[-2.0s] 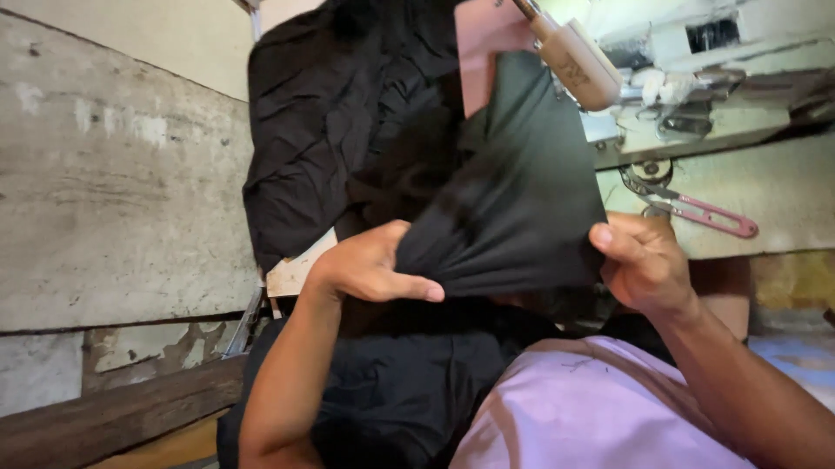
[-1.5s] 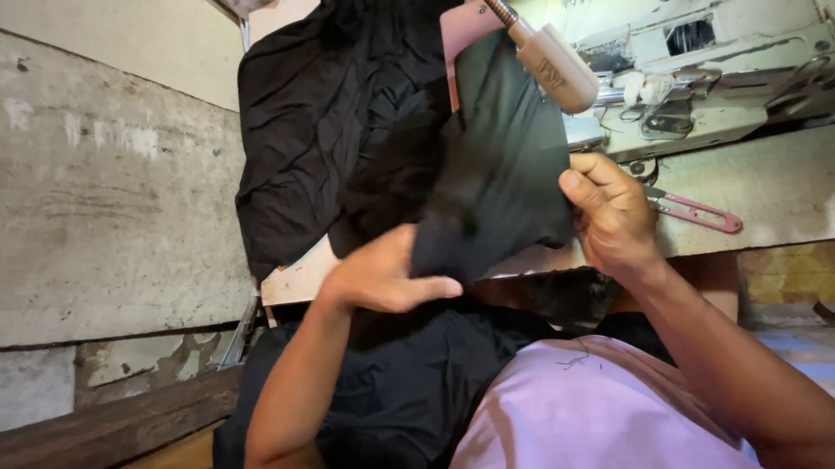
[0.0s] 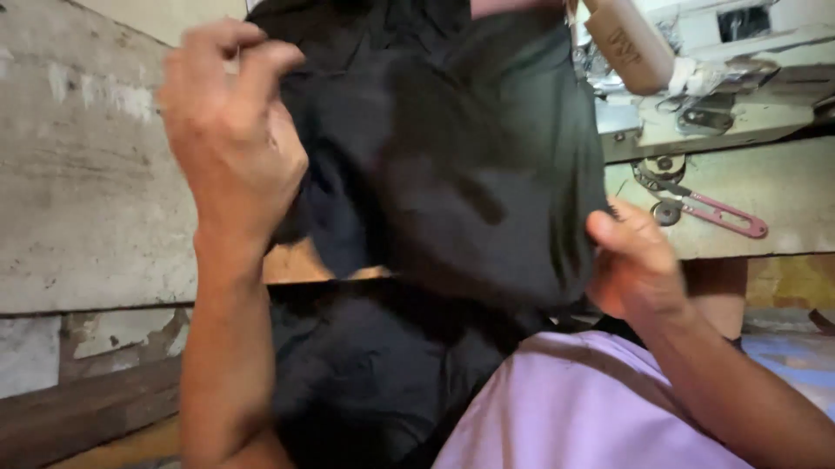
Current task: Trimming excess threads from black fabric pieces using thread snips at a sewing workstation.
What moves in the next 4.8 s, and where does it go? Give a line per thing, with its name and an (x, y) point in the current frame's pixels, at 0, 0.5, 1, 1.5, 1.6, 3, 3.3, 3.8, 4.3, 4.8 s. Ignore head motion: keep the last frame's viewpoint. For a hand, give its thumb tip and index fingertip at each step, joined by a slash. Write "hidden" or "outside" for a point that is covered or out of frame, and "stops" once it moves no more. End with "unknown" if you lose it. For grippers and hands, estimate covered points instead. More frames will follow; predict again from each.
black fabric garment: (457, 163) (492, 161) (523, 163) (544, 182) (547, 181) (498, 125) (497, 143) (491, 147) (489, 150) (498, 151)
left hand: (281, 120)/(317, 77) (404, 146)/(412, 150) (524, 110)/(525, 101) (579, 126)/(584, 120) (570, 129)/(590, 120) (539, 192)/(535, 156) (440, 174)/(446, 166) (430, 101)/(438, 108) (426, 108)/(433, 115) (421, 105)/(425, 114)
right hand: (596, 219)/(560, 189) (612, 166)/(613, 189) (586, 187)/(580, 199) (584, 197)/(574, 173) (586, 200)/(575, 182) (594, 178)/(599, 180) (592, 182)/(592, 182) (616, 184)/(607, 177) (600, 197)/(584, 174) (585, 192)/(565, 118)

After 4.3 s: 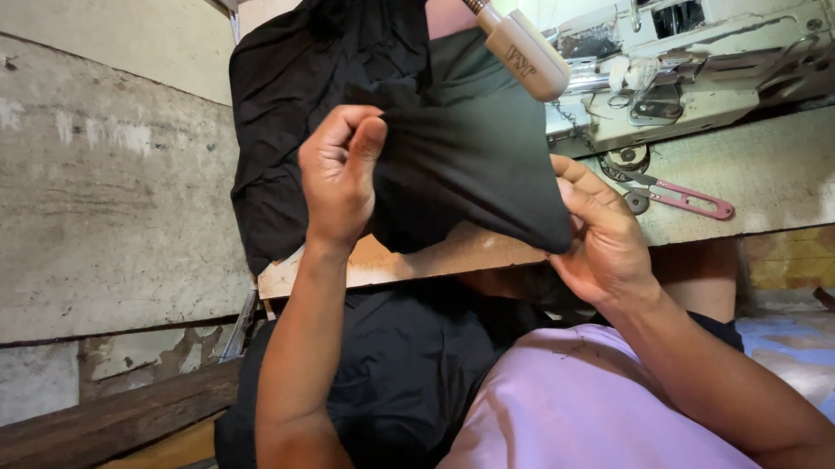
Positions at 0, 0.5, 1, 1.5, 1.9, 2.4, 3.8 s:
black fabric garment: (450, 150) (450, 150) (463, 156) (460, 144) (466, 156) (447, 148) (471, 144)
left hand: (380, 116)/(390, 122) (372, 114)/(382, 121) (408, 142)/(415, 143) (430, 163)/(433, 171) (463, 75)/(447, 32) (411, 67)/(414, 59) (502, 209)/(491, 184)
right hand: (565, 186)/(549, 165) (531, 182)/(513, 114) (558, 229)/(549, 242) (558, 165)/(554, 190) (545, 156)/(565, 198) (534, 161)/(563, 198) (555, 166)/(551, 186)

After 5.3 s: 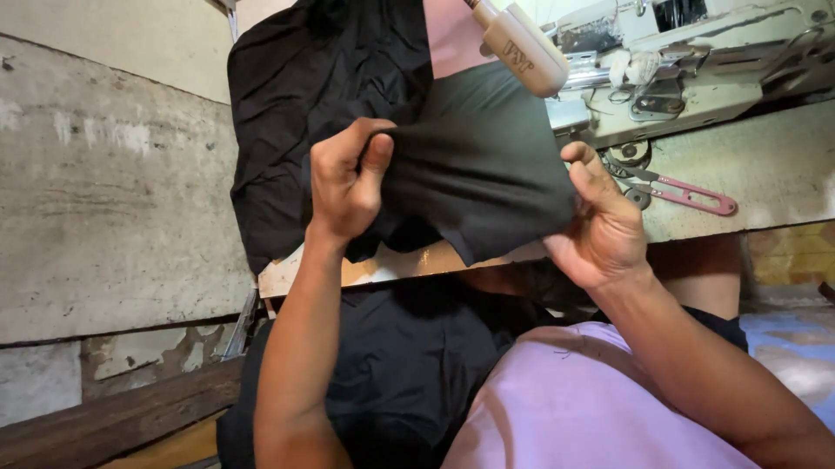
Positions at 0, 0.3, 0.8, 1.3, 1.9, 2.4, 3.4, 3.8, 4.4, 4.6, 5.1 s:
black fabric garment: (457, 163) (458, 159) (454, 159) (510, 176) (506, 181) (460, 163) (465, 164) (456, 155) (466, 159) stops
pink thread snips: (677, 191) (677, 191) (677, 191) (677, 191) (677, 191) (677, 191) (682, 214) (630, 187) (632, 182) stops
left hand: (383, 133)/(401, 136) (387, 117)/(396, 112) (390, 132)/(394, 122) (502, 151)/(528, 128) (510, 139)/(529, 107) (463, 54)/(474, 13) (490, 68)/(482, 87) (433, 44)/(438, 75) (476, 83)/(491, 79) (465, 62)/(466, 81) (469, 70)/(462, 75)
right hand: (577, 168)/(567, 154) (572, 173)/(554, 154) (575, 166)/(570, 153) (578, 196)/(558, 177) (558, 189)/(580, 226) (572, 165)/(573, 173) (703, 213)/(694, 212) (646, 173)/(644, 162) (647, 164)/(639, 164) (648, 164)/(641, 164) (651, 161)/(647, 162)

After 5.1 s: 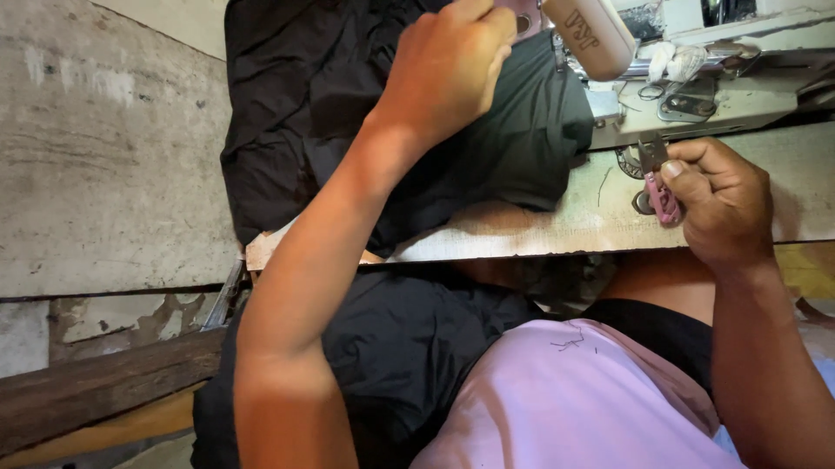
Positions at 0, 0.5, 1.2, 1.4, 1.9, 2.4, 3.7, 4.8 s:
black fabric garment: (485, 143) (487, 138) (486, 136) (486, 141) (483, 139) (490, 148) (541, 149) (517, 163)
pink thread snips: (659, 184) (659, 180) (663, 179) (664, 179) (665, 176) (674, 173) (713, 183) (578, 154)
left hand: (496, 46)/(488, 50) (465, 30)/(463, 50) (479, 47)/(490, 37) (477, 77)/(477, 85) (449, 87)/(442, 99) (473, 110)/(454, 111) (525, 108)/(524, 127) (489, 137)/(490, 140)
right hand: (668, 164)/(663, 163) (674, 162)/(665, 164) (673, 162)/(669, 162) (675, 161)/(669, 163) (676, 162)/(671, 161) (695, 161)/(689, 155) (731, 141)/(717, 139) (551, 138)/(556, 141)

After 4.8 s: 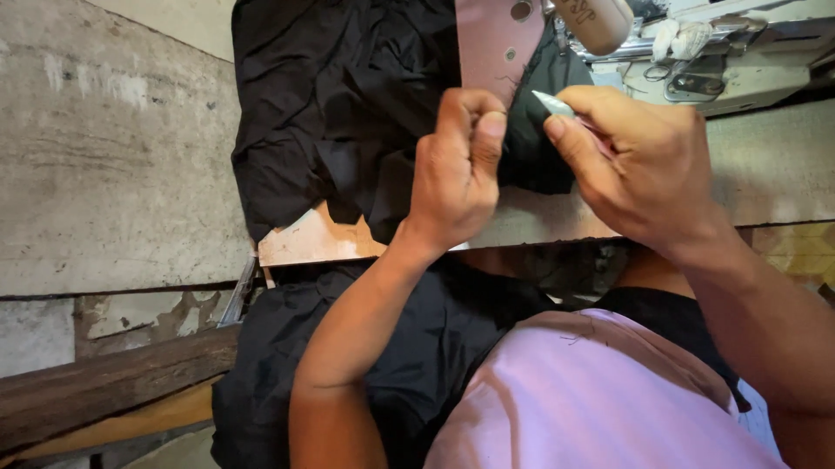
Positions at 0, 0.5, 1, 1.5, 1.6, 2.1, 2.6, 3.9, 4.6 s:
black fabric garment: (522, 146) (529, 113) (503, 142) (505, 138) (505, 138) (499, 136) (486, 131) (520, 117) (524, 112)
pink thread snips: (578, 124) (540, 140) (584, 121) (594, 119) (594, 118) (601, 117) (599, 116) (597, 104) (623, 100)
left hand: (493, 121)/(494, 124) (499, 131)/(499, 129) (495, 84)/(490, 65) (502, 51)/(519, 13) (508, 47)/(519, 30) (488, 11)/(489, 37) (463, 63)/(469, 57) (518, 161)/(516, 175) (534, 145)/(538, 159)
right hand: (556, 121)/(560, 124) (533, 149)/(536, 137) (558, 125)/(564, 106) (566, 123)/(577, 106) (567, 123)/(576, 105) (572, 124)/(584, 103) (570, 125)/(583, 103) (572, 105)/(579, 107) (591, 86)/(624, 129)

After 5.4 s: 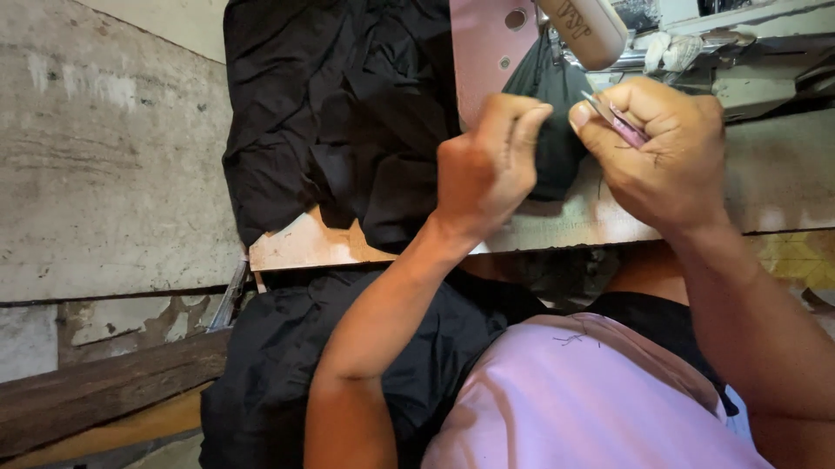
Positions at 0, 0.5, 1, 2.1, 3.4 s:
black fabric garment: (551, 133) (527, 146) (538, 149) (511, 145) (489, 131)
pink thread snips: (617, 121) (551, 112) (594, 105) (590, 104) (640, 166)
left hand: (537, 115)/(534, 112) (504, 125)/(499, 124) (523, 103)/(518, 85) (478, 79)/(478, 97) (457, 75)/(449, 83)
right hand: (577, 112)/(600, 136) (543, 116)/(572, 132) (569, 109)/(590, 83) (565, 111)/(587, 88) (596, 150)/(598, 145)

